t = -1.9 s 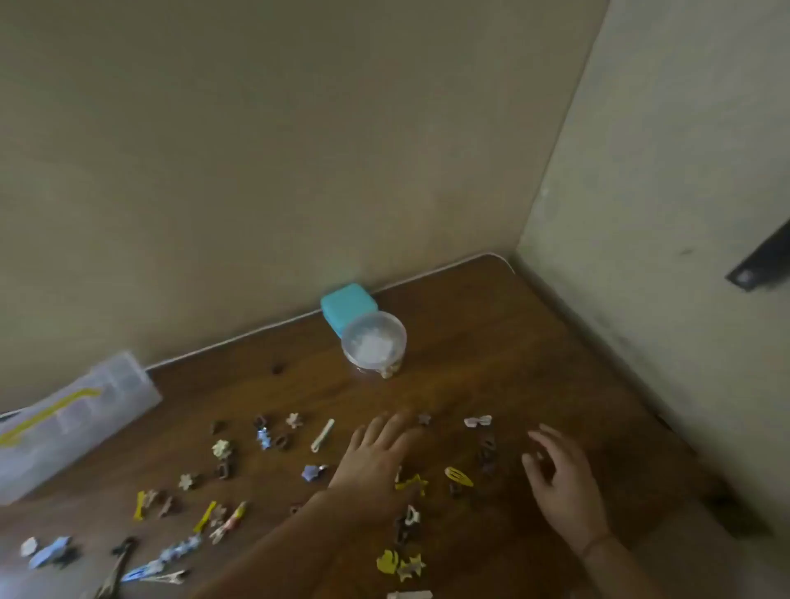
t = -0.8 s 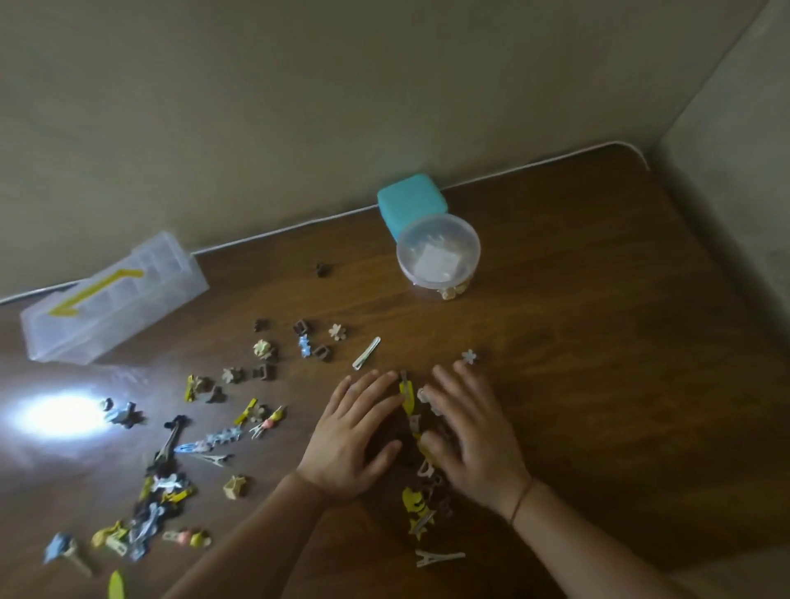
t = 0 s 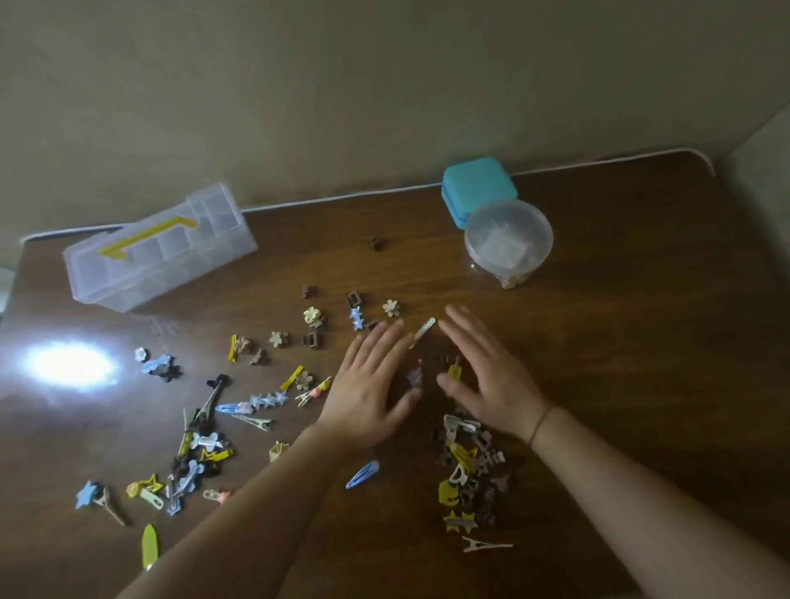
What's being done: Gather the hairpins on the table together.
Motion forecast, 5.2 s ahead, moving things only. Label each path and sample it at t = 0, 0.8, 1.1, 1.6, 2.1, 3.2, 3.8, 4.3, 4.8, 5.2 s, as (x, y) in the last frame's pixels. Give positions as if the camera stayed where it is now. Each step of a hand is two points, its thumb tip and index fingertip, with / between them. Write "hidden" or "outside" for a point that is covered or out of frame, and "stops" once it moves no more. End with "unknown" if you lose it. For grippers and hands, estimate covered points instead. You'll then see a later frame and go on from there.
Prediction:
pile of assorted hairpins: (346, 426) (339, 421) (352, 415) (368, 428) (377, 428) (366, 441) (370, 443) (398, 442) (399, 450) (391, 460)
left hand: (419, 384)/(411, 331) (366, 333)/(355, 295) (338, 292)/(317, 262) (386, 377)/(376, 338) (376, 399)/(370, 362) (292, 441)/(284, 377) (99, 503)/(90, 452) (258, 492)/(245, 423) (367, 485)/(343, 417) (313, 415)/(298, 366)
right hand: (438, 370)/(440, 319) (382, 293)/(378, 253) (358, 279)/(349, 240) (411, 404)/(376, 351) (391, 422)/(363, 374) (309, 439)/(318, 380) (250, 438)/(267, 386) (473, 477)/(499, 415) (390, 484)/(412, 422) (422, 425)/(439, 375)

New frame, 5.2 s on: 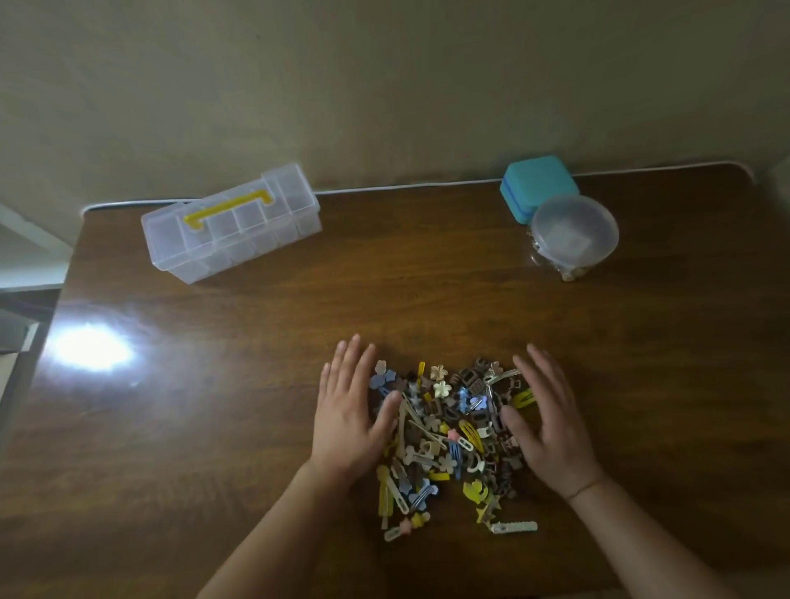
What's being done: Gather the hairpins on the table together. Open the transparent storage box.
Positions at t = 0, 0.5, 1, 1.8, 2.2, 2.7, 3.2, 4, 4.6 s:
clear storage box with yellow handle: (232, 224) (232, 224) (232, 224) (232, 224) (232, 224) (234, 219) (373, 292) (408, 290) (399, 283)
pile of assorted hairpins: (452, 442) (449, 445) (445, 424) (445, 468) (445, 416) stops
left hand: (395, 387)/(372, 342) (440, 413)/(420, 357) (463, 502)/(438, 433) (440, 409)/(436, 366) (299, 308)/(275, 277) (166, 243)/(167, 239) (303, 309)/(298, 289) (390, 309)/(379, 302) (447, 332)/(425, 341)
right hand: (503, 401)/(511, 357) (463, 417)/(476, 367) (455, 475)/(479, 425) (449, 430)/(439, 368) (393, 325)/(386, 284) (295, 211)/(299, 199) (407, 307)/(434, 244) (430, 291)/(436, 276) (419, 353)/(442, 257)

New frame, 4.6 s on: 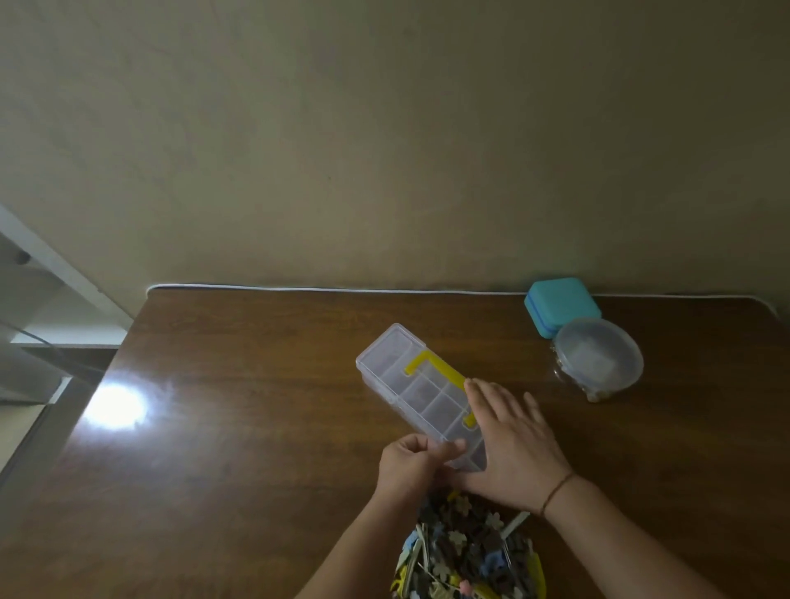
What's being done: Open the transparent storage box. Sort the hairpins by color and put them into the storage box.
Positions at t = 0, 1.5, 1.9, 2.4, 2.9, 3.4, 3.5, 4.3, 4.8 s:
clear storage box with yellow handle: (426, 393) (458, 401) (453, 406) (452, 408) (451, 425) (450, 432) (449, 434) (460, 475) (444, 497)
white alligator hair clip: (515, 524) (515, 524) (515, 524) (515, 524) (515, 524) (515, 524) (515, 524) (513, 533) (463, 559)
left hand: (470, 450)/(448, 456) (407, 427)/(390, 359) (405, 435)/(388, 363) (405, 439)/(387, 368) (400, 467)/(377, 394) (402, 479)/(371, 401) (402, 480)/(366, 397) (409, 519)/(383, 442) (411, 536)/(380, 464)
right hand: (442, 470)/(469, 371) (420, 447)/(415, 381) (507, 471)/(485, 402) (500, 457)/(489, 402) (486, 336)/(484, 336) (546, 402)/(548, 379) (564, 461)/(557, 442) (523, 549)/(497, 523) (473, 574)/(460, 568)

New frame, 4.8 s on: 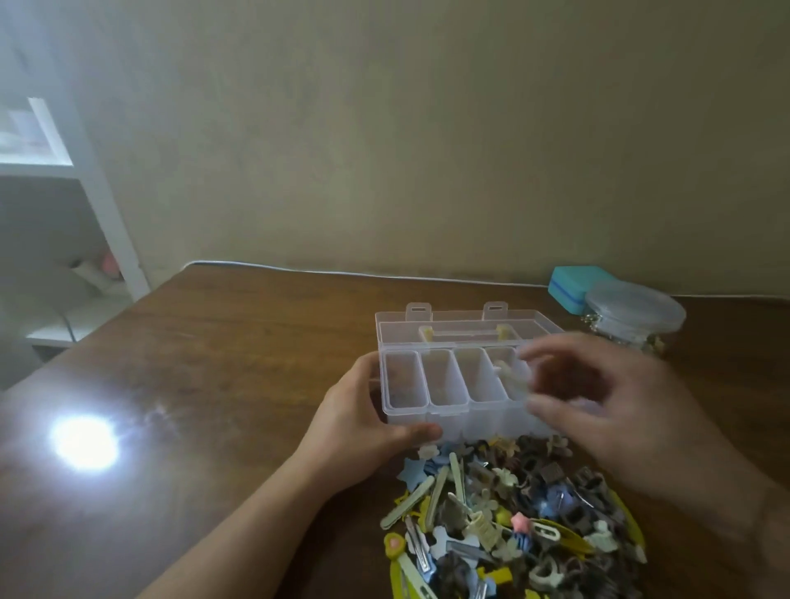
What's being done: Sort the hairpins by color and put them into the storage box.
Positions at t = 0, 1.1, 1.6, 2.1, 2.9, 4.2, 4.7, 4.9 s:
clear storage box with yellow handle: (481, 377) (492, 374) stops
blue snap hair clip: hidden (450, 463) (454, 443) (413, 380) hidden hidden hidden hidden
cream and yellow hair clip: (434, 498) (434, 498) (434, 498) (434, 498) (446, 485) (409, 396) (403, 389) (403, 389)
pale green alligator hair clip: (407, 503) (407, 503) (407, 503) (407, 503) (407, 503) (407, 503) (400, 507) (398, 489)
left hand: (440, 435)/(405, 352) (434, 424)/(402, 343) (438, 426)/(404, 344) (441, 427)/(406, 345) (438, 424)/(404, 343) stops
right hand: (526, 407)/(510, 366) (424, 448)/(445, 452) (428, 425)/(434, 435) (417, 375)/(405, 368) (439, 474)/(426, 464) (405, 389)/(407, 386) (409, 497)/(386, 492) (414, 481)/(399, 471)

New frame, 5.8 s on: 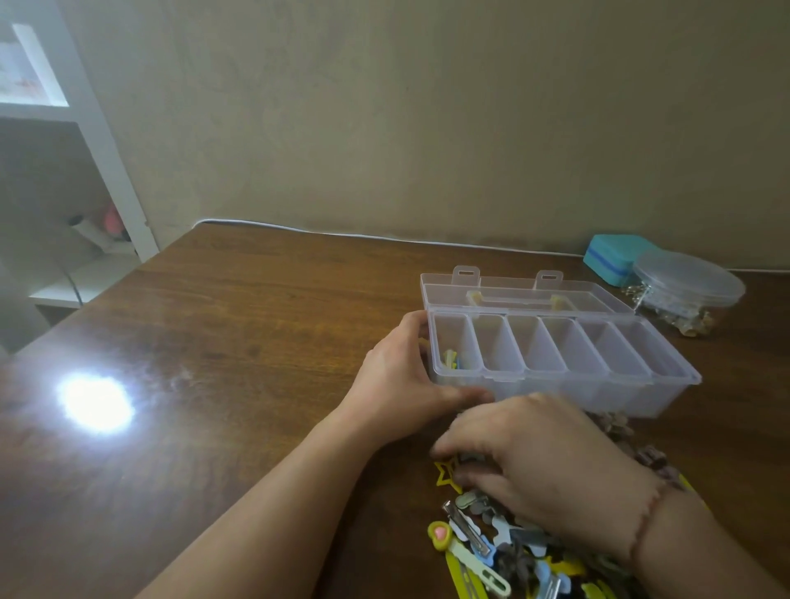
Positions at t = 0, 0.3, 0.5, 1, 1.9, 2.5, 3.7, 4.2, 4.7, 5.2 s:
yellow star hair clip: (447, 473) (448, 486) (452, 489) (454, 358) stops
pale green alligator hair clip: (467, 499) (467, 499) (467, 499) (467, 499) (489, 368) hidden hidden hidden hidden hidden
hair clip with yellow and pink heart: (463, 555) (463, 555) (463, 555) (463, 555) (463, 555) (463, 555) (463, 555) (464, 417) (465, 330) (455, 362)
right hand: (434, 460)/(403, 427) (431, 483)/(405, 439) (436, 484)/(432, 464) (467, 352)/(447, 342) (509, 363)/(499, 359) (481, 398)/(465, 381) unknown

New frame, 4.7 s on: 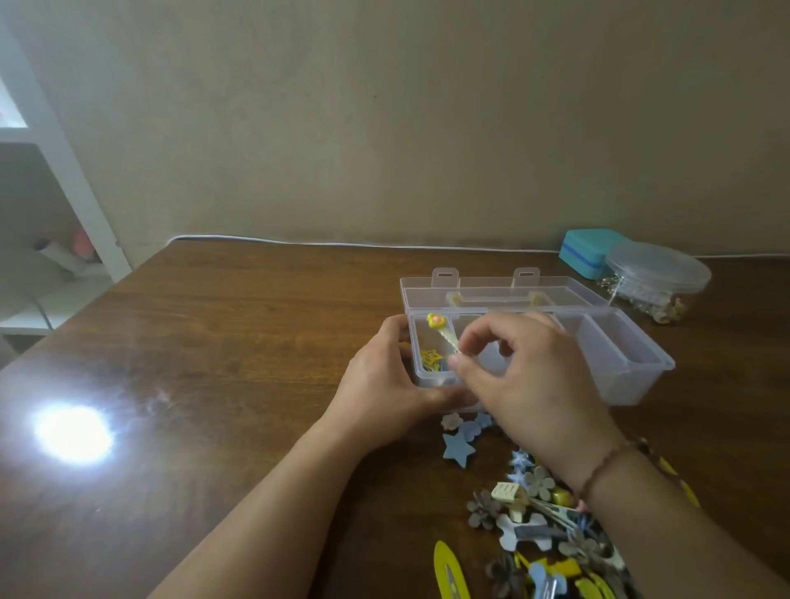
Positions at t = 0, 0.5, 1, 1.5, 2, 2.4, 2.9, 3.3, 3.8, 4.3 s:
hair clip with yellow and pink heart: (444, 331) (438, 364) (438, 364) (438, 364) hidden hidden hidden hidden hidden hidden
long yellow oval hair clip: (451, 572) (451, 572) (429, 535) (441, 349) (431, 357) stops
white bone-shaped hair clip: (526, 532) (526, 532) (526, 532) (526, 532) (526, 532) (526, 532) (524, 527) (509, 422) (489, 394) (476, 375)
long cream hair clip: (552, 513) (552, 513) (552, 513) (552, 513) (552, 513) (552, 513) (552, 513) (552, 513) (552, 513) (533, 494)
right hand: (445, 355)/(455, 354) (487, 441)/(474, 430) outside (472, 375)/(462, 371) (438, 370)/(430, 362) (475, 402)/(463, 393) (506, 539)/(506, 501) (513, 435)/(495, 428) (469, 351)/(470, 355) (517, 512)/(540, 485)

